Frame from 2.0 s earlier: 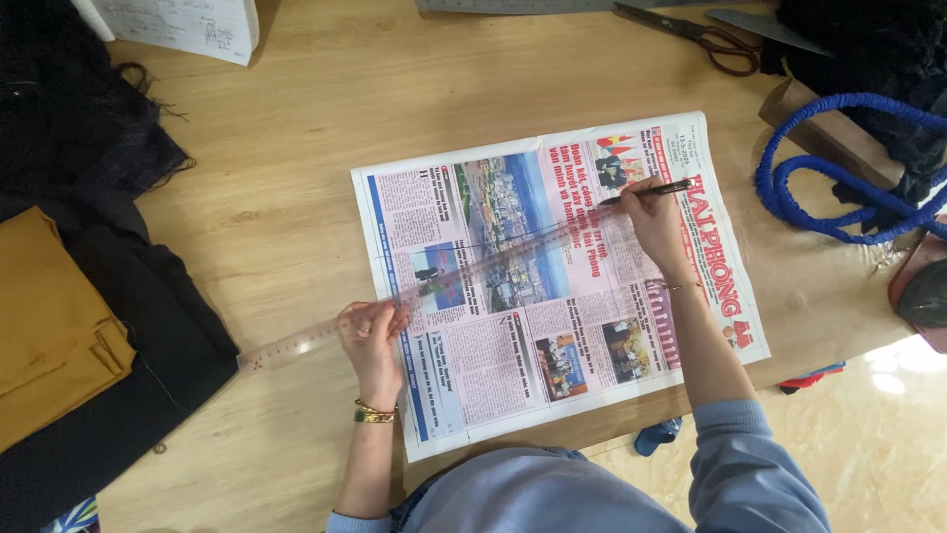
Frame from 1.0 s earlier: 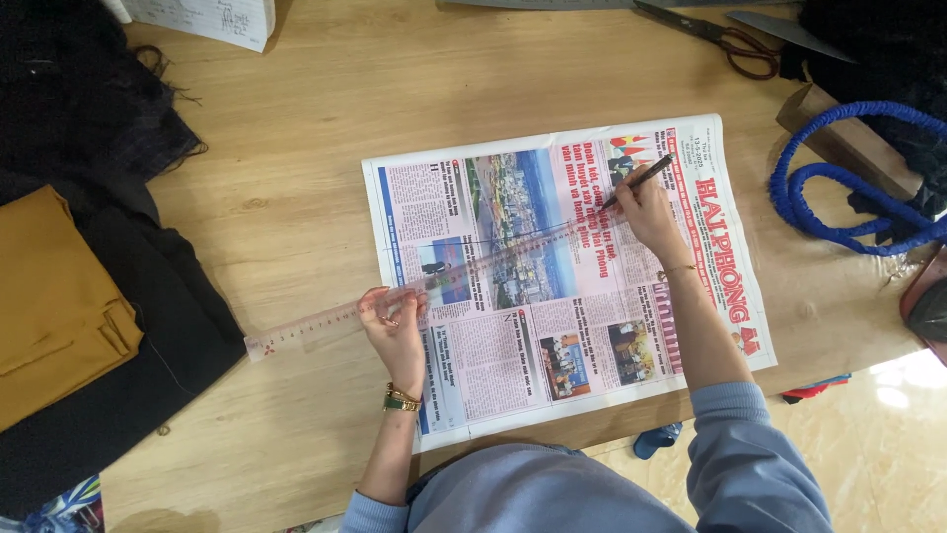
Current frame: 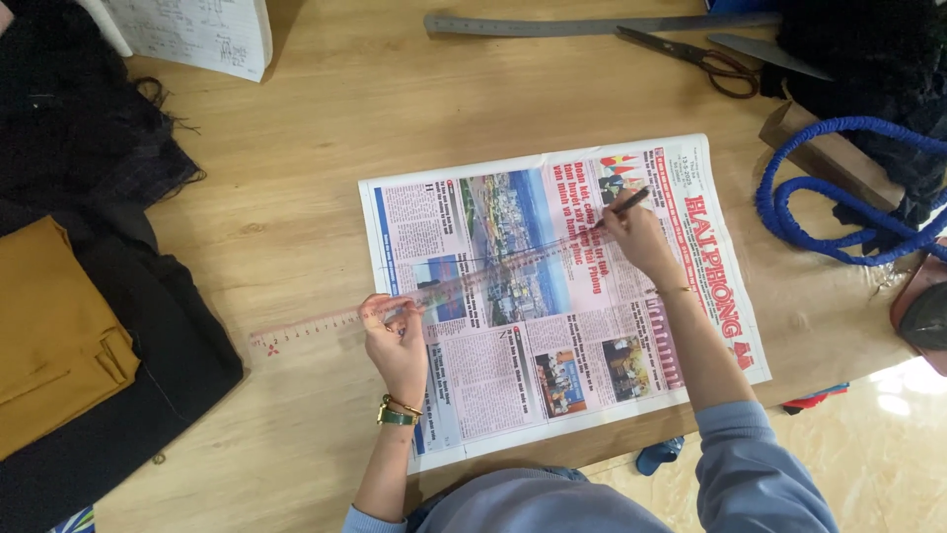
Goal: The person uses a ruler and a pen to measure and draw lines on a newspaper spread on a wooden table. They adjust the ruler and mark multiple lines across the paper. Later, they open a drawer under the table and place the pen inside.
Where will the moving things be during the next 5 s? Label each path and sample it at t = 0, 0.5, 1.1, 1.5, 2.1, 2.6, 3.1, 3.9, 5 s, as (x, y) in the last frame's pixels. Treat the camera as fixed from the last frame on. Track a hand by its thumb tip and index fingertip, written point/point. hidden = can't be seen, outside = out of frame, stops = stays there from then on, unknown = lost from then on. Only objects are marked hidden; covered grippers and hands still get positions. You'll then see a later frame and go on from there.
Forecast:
clear plastic curved ruler: (454, 287) (453, 275) (452, 269) (457, 267) (455, 265) (398, 281) (402, 279) stops
black pen: (618, 209) (599, 214) (555, 231) (529, 238) (507, 232) (547, 225) (554, 222) (534, 235) (472, 239)
left hand: (410, 305)/(390, 300) (404, 297)/(385, 287) (399, 288)/(381, 281) (400, 283)/(380, 273) (396, 280)/(376, 272) (335, 290)/(314, 286) (342, 286)/(325, 289) (344, 280)/(327, 286) (345, 279)/(333, 283)
right hand: (596, 219)/(600, 215) (577, 227)/(579, 223) (537, 240)/(542, 238) (515, 247)/(519, 243) (487, 242)/(488, 242) (526, 232)/(526, 232) (532, 231)/(533, 232) (511, 244)/(514, 245) (451, 255)/(456, 256)

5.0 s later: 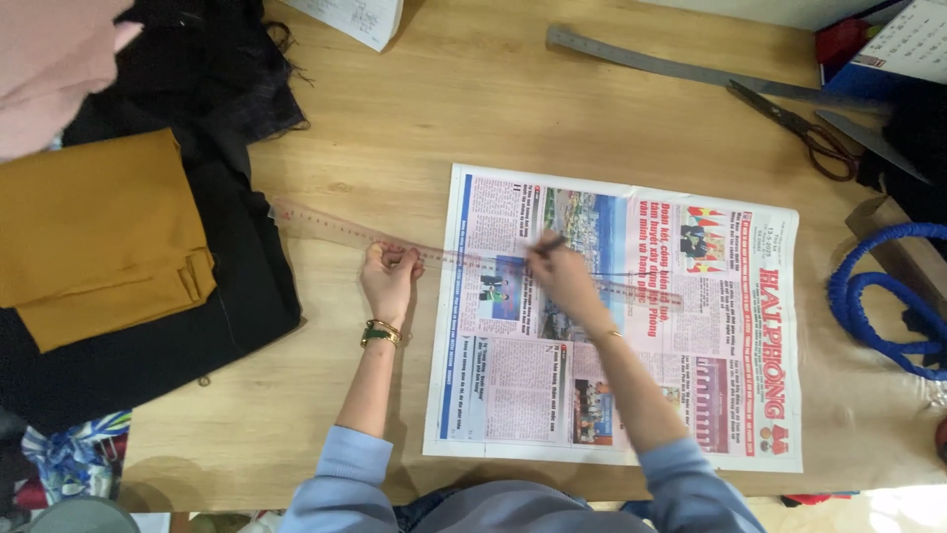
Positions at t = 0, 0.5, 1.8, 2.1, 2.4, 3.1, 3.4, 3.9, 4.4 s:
clear plastic curved ruler: (471, 264) (476, 262) (465, 274) (463, 274) (467, 277) (306, 376) (346, 361) (432, 383) (419, 391)
black pen: (546, 247) (496, 239) (618, 259) (644, 263) (647, 349) (648, 463) (499, 527) (544, 436) (559, 418)
left hand: (413, 250)/(401, 251) (413, 250)/(400, 249) (406, 262)/(389, 265) (405, 261)/(389, 264) (402, 262)/(394, 273) (262, 336)/(295, 349) (296, 309)/(331, 319) (449, 382)/(450, 360) (416, 414)/(410, 375)
right hand: (521, 257)/(525, 259) (474, 251)/(478, 252) (587, 261)/(592, 258) (618, 259)/(617, 253) (631, 337)/(630, 331) (637, 450)/(608, 435) (478, 519)/(477, 526) (517, 430)/(536, 433) (534, 412)/(554, 405)

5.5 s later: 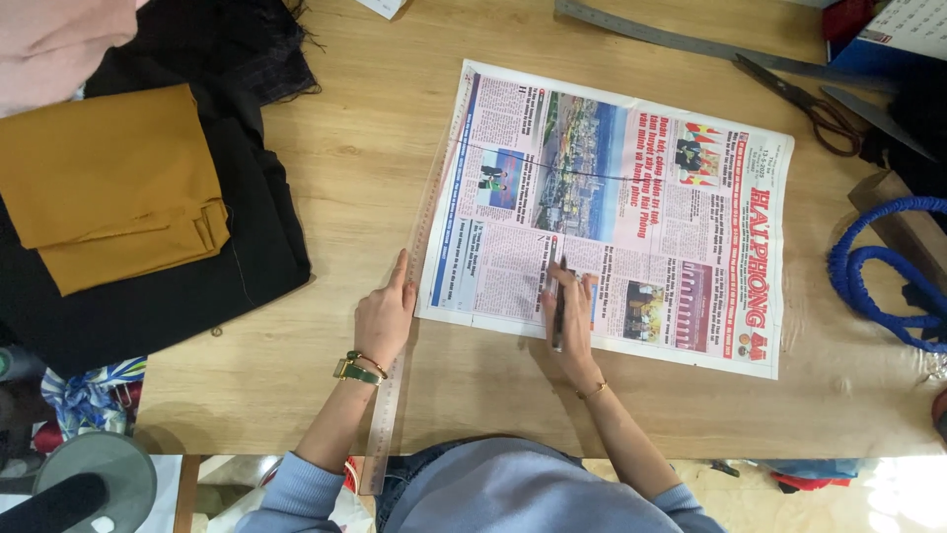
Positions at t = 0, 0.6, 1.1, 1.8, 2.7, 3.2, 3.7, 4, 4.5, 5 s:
clear plastic curved ruler: (413, 274) (422, 271) (425, 275) (425, 285) (420, 289) (411, 293) (413, 303) stops
black pen: (559, 305) (535, 317) (548, 323) (560, 325) (510, 161) (503, 152) stops
right hand: (541, 291)/(546, 278) (516, 305)/(512, 286) (533, 314)/(531, 301) (548, 309)/(551, 283) (509, 153)/(497, 152) (494, 147)/(486, 146) (493, 143)/(485, 143) stops

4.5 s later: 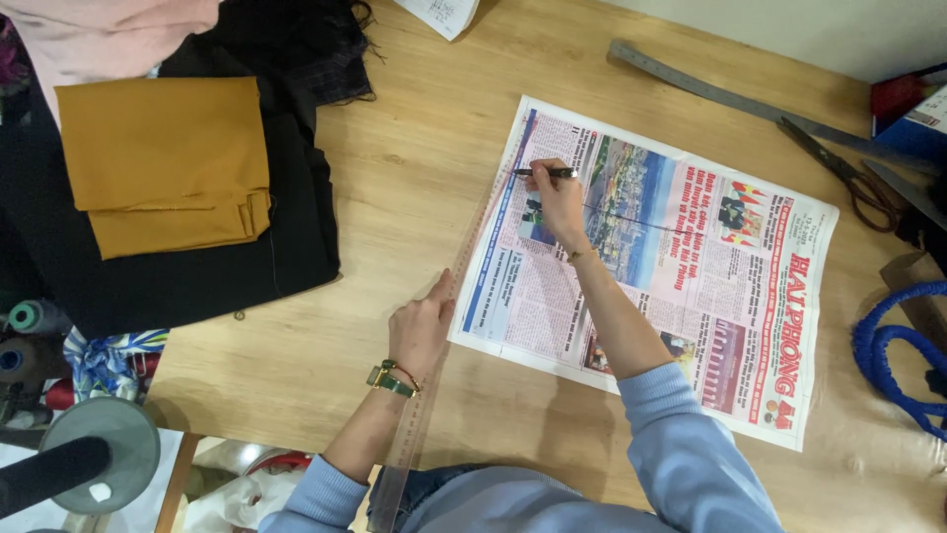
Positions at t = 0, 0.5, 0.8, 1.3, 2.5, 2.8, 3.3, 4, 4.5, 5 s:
clear plastic curved ruler: (442, 318) (445, 319) (443, 314) (441, 315) (443, 312) (443, 310) (447, 307) (448, 308) (414, 247) (404, 251)
black pen: (546, 172) (548, 175) (547, 172) (546, 169) (544, 169) (542, 173) (515, 235) (502, 264) (540, 376) (465, 440)
left hand: (451, 305)/(449, 275) (450, 305)/(449, 274) (447, 305)/(446, 276) (446, 306)/(446, 274) (448, 307)/(448, 276) (450, 308)/(448, 276) (448, 306)/(449, 275) (449, 308)/(449, 277) (412, 288)/(400, 254) (408, 293)/(410, 279)
right hand: (538, 168)/(530, 167) (539, 167)/(532, 167) (540, 166)/(531, 166) (541, 162)/(530, 162) (538, 165)/(528, 166) (531, 172)/(525, 175) (498, 236)/(494, 240) (482, 268)/(481, 275) (534, 380)/(521, 358) (461, 444)/(450, 396)

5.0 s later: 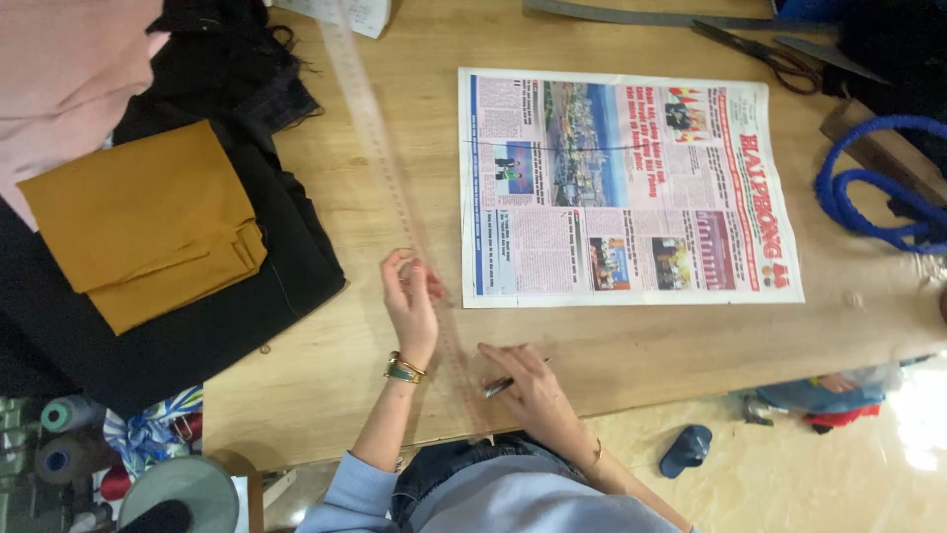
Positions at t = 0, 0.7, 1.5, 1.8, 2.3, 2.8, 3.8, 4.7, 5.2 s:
clear plastic curved ruler: (402, 230) (434, 260) (456, 235) stops
black pen: (511, 381) (572, 334) (552, 154) (517, 124) (508, 120) (504, 119) (500, 115) (492, 170) (488, 200)
left hand: (418, 266)/(415, 254) (432, 258)/(424, 240) (456, 214)/(451, 190) (457, 213)/(451, 187) (459, 211)/(452, 186) (460, 209)/(451, 190) (458, 210)/(449, 190) (459, 219)/(451, 196) (457, 218)/(449, 195)
right hand: (508, 387)/(485, 346) (550, 342)/(551, 303) (536, 153)/(534, 153) (501, 125)/(505, 123) (492, 120)/(494, 120) (489, 119)/(491, 120) (485, 122)/(486, 123) (474, 179)/(476, 180) (474, 215)/(476, 216)

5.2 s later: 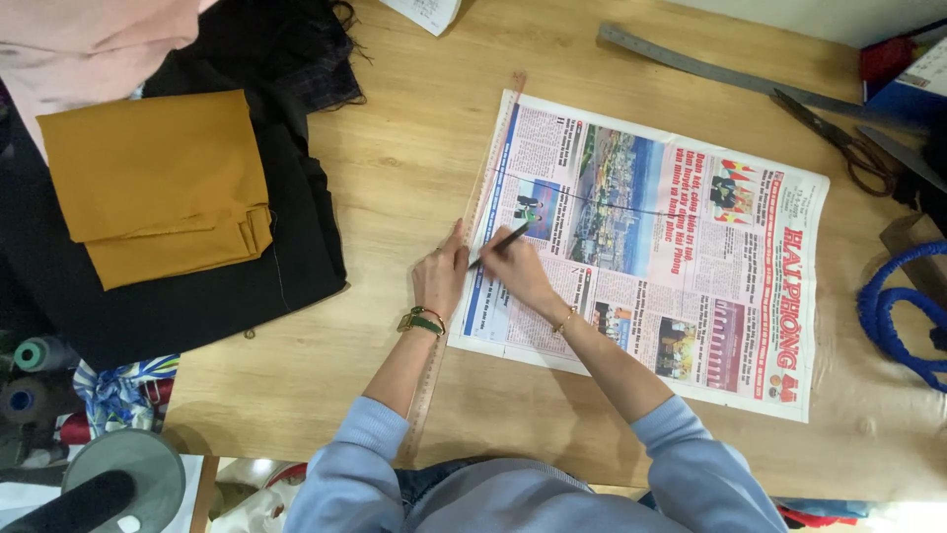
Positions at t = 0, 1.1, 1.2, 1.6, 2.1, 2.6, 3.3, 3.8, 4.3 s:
clear plastic curved ruler: (459, 264) (610, 207) (643, 243) (651, 381) (662, 351) (639, 356) (674, 374) (765, 444) (757, 448)
black pen: (500, 244) (617, 407) (638, 431) outside (717, 488) (708, 456) (733, 478) outside outside
newspaper: (648, 250) (648, 250) (648, 250) (635, 257) (655, 262) (673, 268) stops
left hand: (465, 254)/(463, 227) (607, 307)/(591, 261) (622, 340)/(619, 294) (605, 362)/(608, 318) (607, 388)/(614, 322) (613, 389)/(613, 322) (610, 387)/(615, 322) (607, 388)/(614, 322) (703, 367)/(703, 332)
right hand: (482, 255)/(484, 257) (600, 383)/(611, 387) (626, 400)/(633, 413) (686, 499)/(691, 529) (703, 456)/(713, 485) (689, 425)/(703, 450) (718, 449)/(729, 473) outside outside

